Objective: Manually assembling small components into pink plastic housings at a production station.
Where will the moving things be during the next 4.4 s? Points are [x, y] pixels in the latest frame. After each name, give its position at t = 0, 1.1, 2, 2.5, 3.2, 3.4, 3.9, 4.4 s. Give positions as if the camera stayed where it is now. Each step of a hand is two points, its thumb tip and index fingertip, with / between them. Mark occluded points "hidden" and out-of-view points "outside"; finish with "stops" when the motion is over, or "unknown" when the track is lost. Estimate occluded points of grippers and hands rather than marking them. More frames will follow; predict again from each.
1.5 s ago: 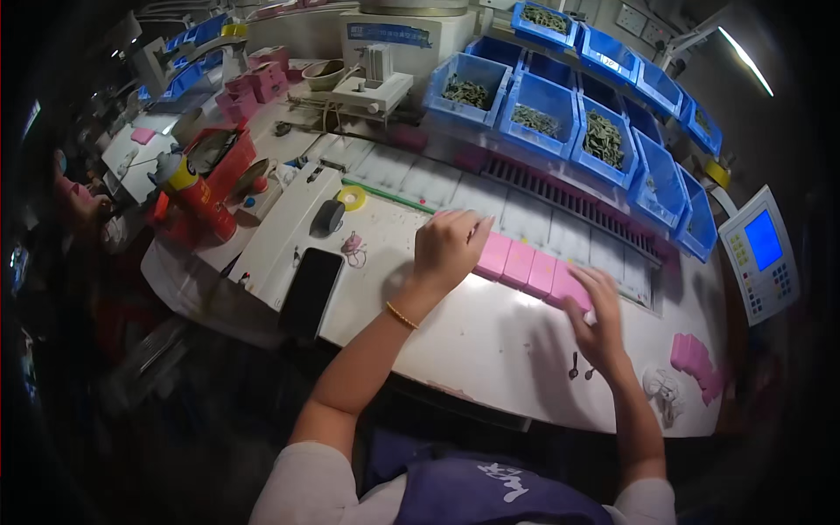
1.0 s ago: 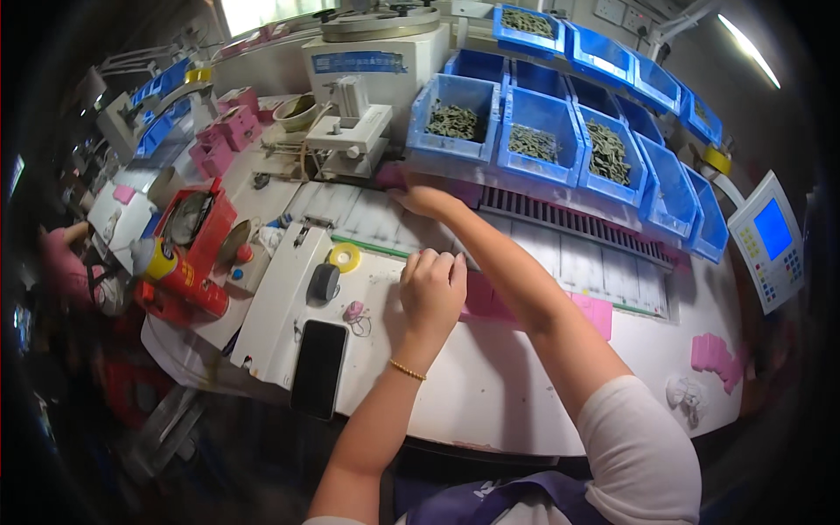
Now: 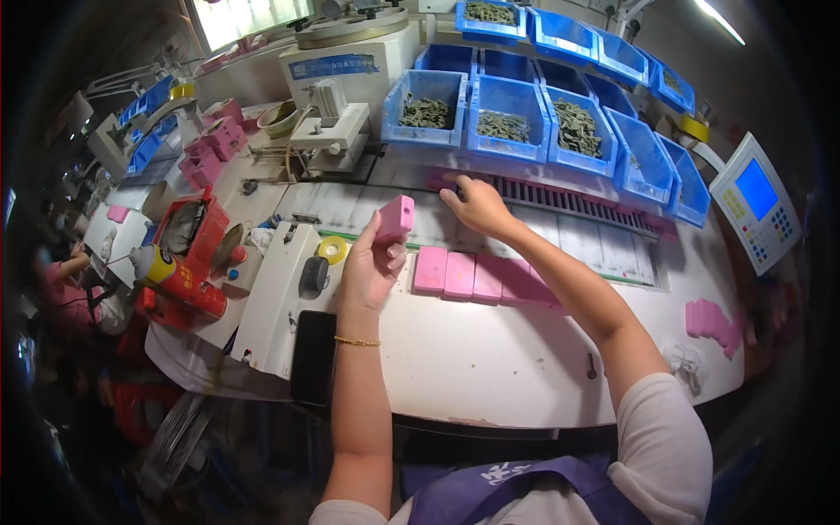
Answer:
pink rubber mold block: [395, 219] [409, 265] [508, 374] stops
pink rubber mold block: [449, 181] [565, 293] [592, 375] [560, 398] [569, 413] [570, 417] [574, 421] [576, 423]
white drawer of green parts: [476, 442] [476, 442] [476, 442] [451, 432] [464, 450] stops
left hand: [375, 211]/[390, 218] [408, 256]/[394, 255] [528, 393]/[518, 370] [549, 395]/[545, 379] [555, 407]/[552, 389] [548, 402]/[554, 387] [561, 409]/[562, 396] [567, 413]/[562, 398]
right hand: [441, 191]/[450, 181] [593, 274]/[557, 280] [590, 384]/[592, 358] [532, 449]/[534, 442] [566, 441]/[566, 420] [579, 433]/[572, 391] [578, 427]/[565, 388] [579, 426]/[563, 392]

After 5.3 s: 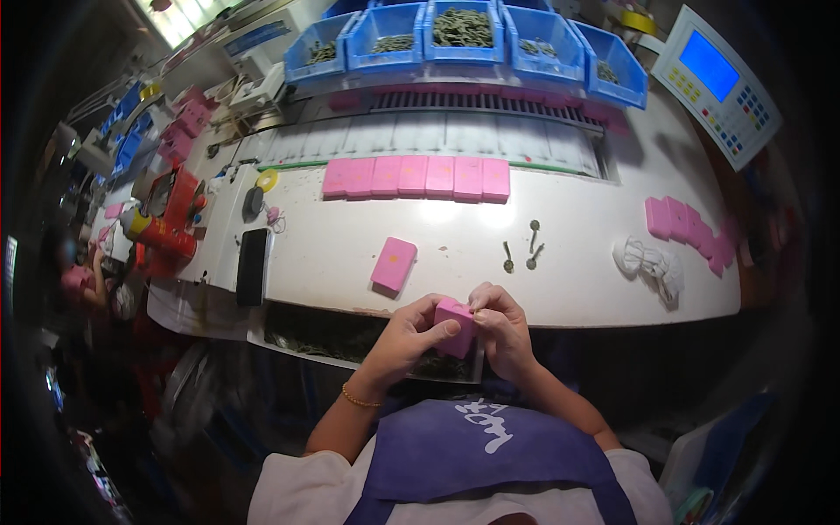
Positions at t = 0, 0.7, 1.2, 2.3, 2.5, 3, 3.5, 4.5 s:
pink rubber mold block: [454, 327] [346, 266] stops
pink rubber mold block: hidden [336, 101] [346, 107] [423, 274] [428, 289] [438, 299] [431, 309] [413, 315]
left hand: [457, 325]/[461, 307] [348, 253]/[336, 226] [358, 103]/[347, 88] [424, 298]/[417, 250] [426, 305]/[421, 262] [429, 315]/[428, 271] [422, 324]/[423, 283] [425, 342]/[415, 291]
right hand: [478, 317]/[476, 311] [490, 286]/[486, 276] [493, 290]/[490, 278] [435, 296]/[425, 246] [436, 307]/[426, 264] [443, 300]/[433, 273] [438, 301]/[430, 288] [454, 319]/[448, 315]

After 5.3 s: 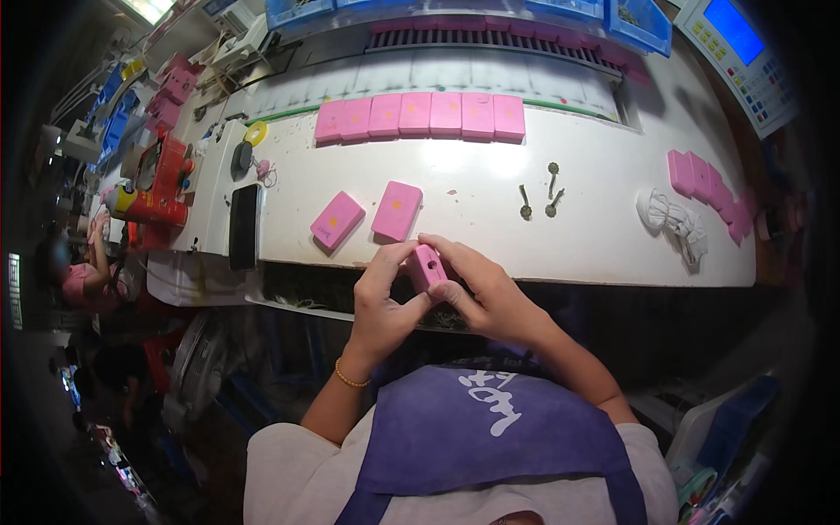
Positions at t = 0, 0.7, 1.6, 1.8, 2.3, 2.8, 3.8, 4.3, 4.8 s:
pink rubber mold block: [427, 266] [421, 256] [390, 279] [387, 282] [358, 328] [378, 339] [392, 341] [399, 338] [396, 345]
left hand: [442, 286]/[420, 245] [407, 271]/[397, 229] [343, 254]/[394, 238] [347, 270]/[386, 244] [321, 293]/[365, 284] [348, 292]/[390, 301] [365, 290]/[404, 302] [380, 301]/[407, 309] [374, 299]/[406, 310]
right hand: [433, 286]/[425, 234] [471, 260]/[459, 214] [407, 290]/[413, 269] [388, 283]/[398, 269] [398, 315]/[411, 308] [399, 309]/[383, 289] [404, 309]/[393, 284] [402, 308]/[394, 298] [400, 303]/[393, 299]

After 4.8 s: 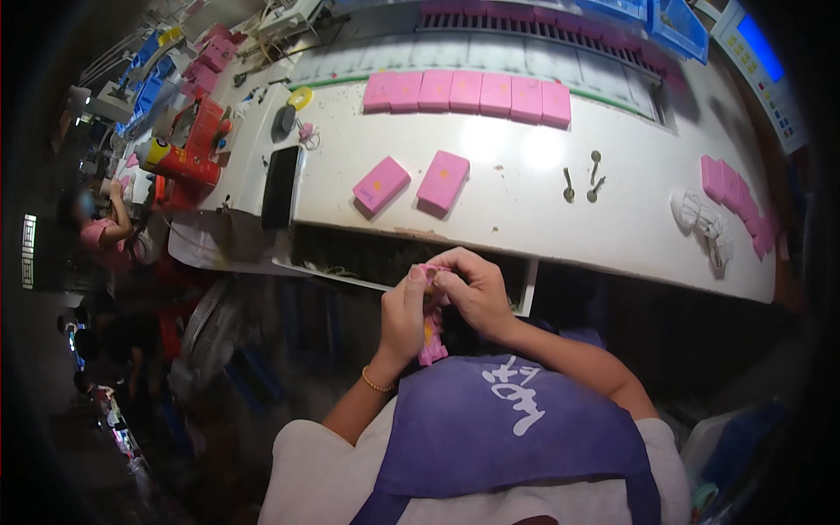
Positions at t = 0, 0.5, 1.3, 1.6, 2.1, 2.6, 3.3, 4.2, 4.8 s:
pink rubber mold block: [381, 185] [381, 185] [381, 185] [381, 185] [384, 180] [406, 206] [436, 235] [392, 222] [395, 28]
pink rubber mold block: [430, 315] [413, 310] [418, 309] [321, 200] [346, 146] stops
left hand: [411, 267]/[441, 283] [387, 259]/[428, 275] [393, 260]/[422, 276] [301, 189]/[309, 172] [395, 190]/[368, 162] [422, 229]/[397, 179] [437, 256]/[430, 204] [360, 211]/[404, 189] [403, 33]/[383, 27]
right hand: [436, 275]/[430, 271] [463, 273]/[463, 268] [453, 282]/[446, 271] [473, 290]/[458, 277] [470, 302]/[463, 295] [472, 291]/[458, 279] [454, 229]/[442, 202] [463, 273]/[459, 262] [468, 305]/[452, 295]

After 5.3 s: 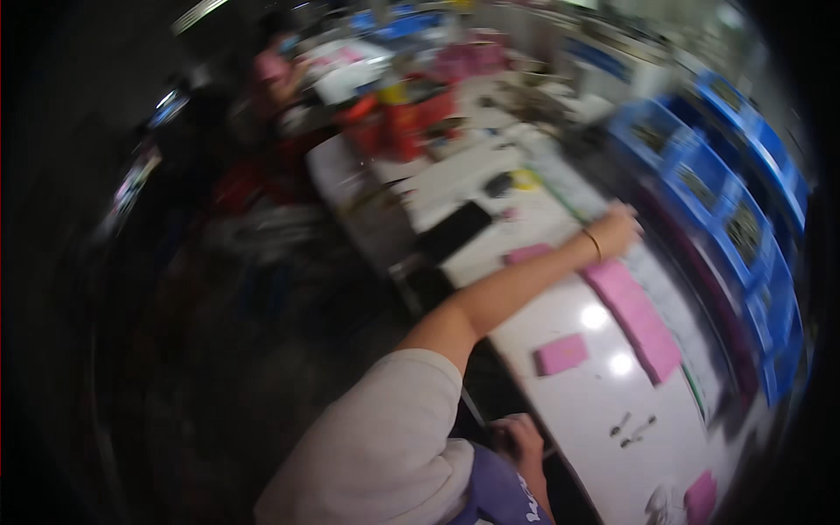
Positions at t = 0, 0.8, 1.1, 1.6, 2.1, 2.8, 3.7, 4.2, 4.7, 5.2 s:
pink rubber mold block: [562, 354] [571, 352] [521, 332] [499, 338] [547, 385] [551, 385] [548, 345] stops
pink rubber mold block: [528, 255] [528, 255] [528, 255] [528, 255] [528, 255] [528, 255] [544, 325] [535, 359] [537, 395] [537, 403]
left hand: [630, 241]/[627, 241] [580, 362]/[581, 345] [515, 314]/[535, 294] [493, 324]/[525, 309] [538, 418]/[569, 368] [543, 398]/[568, 363] [538, 346]/[553, 303] [520, 306]/[565, 323] [548, 348]/[562, 383] [554, 375]/[549, 393]
right hand: [497, 439]/[495, 424] [506, 436]/[502, 428] [547, 433]/[563, 420] [492, 368]/[511, 341] [549, 423]/[572, 412] [550, 421]/[562, 416] [551, 416]/[561, 398] [515, 413]/[559, 381] [570, 395]/[596, 377] [565, 395]/[583, 389]

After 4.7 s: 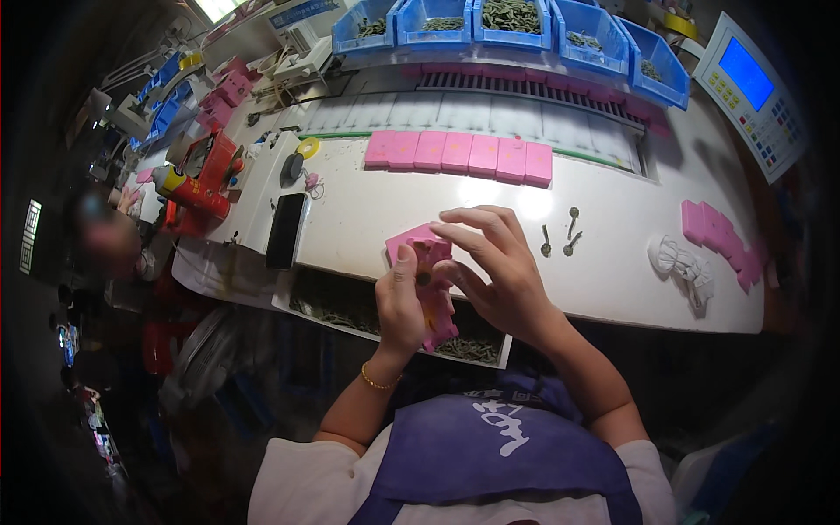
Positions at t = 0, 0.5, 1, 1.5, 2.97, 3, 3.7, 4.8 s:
pink rubber mold block: [432, 289] [434, 294] [409, 310] [422, 317] [416, 299] [416, 297] [413, 311] [402, 298]
left hand: [393, 247]/[445, 261] [419, 262]/[446, 278] [377, 263]/[420, 286] [405, 273]/[433, 299] [398, 283]/[410, 287] [392, 283]/[409, 289] [432, 315]/[436, 294] [419, 311]/[406, 301]
right hand: [448, 264]/[445, 230] [446, 267]/[449, 249] [452, 322]/[441, 308] [445, 291]/[439, 281] [438, 289]/[435, 283] [440, 287]/[437, 280] [422, 257]/[416, 265] [422, 311]/[413, 285]

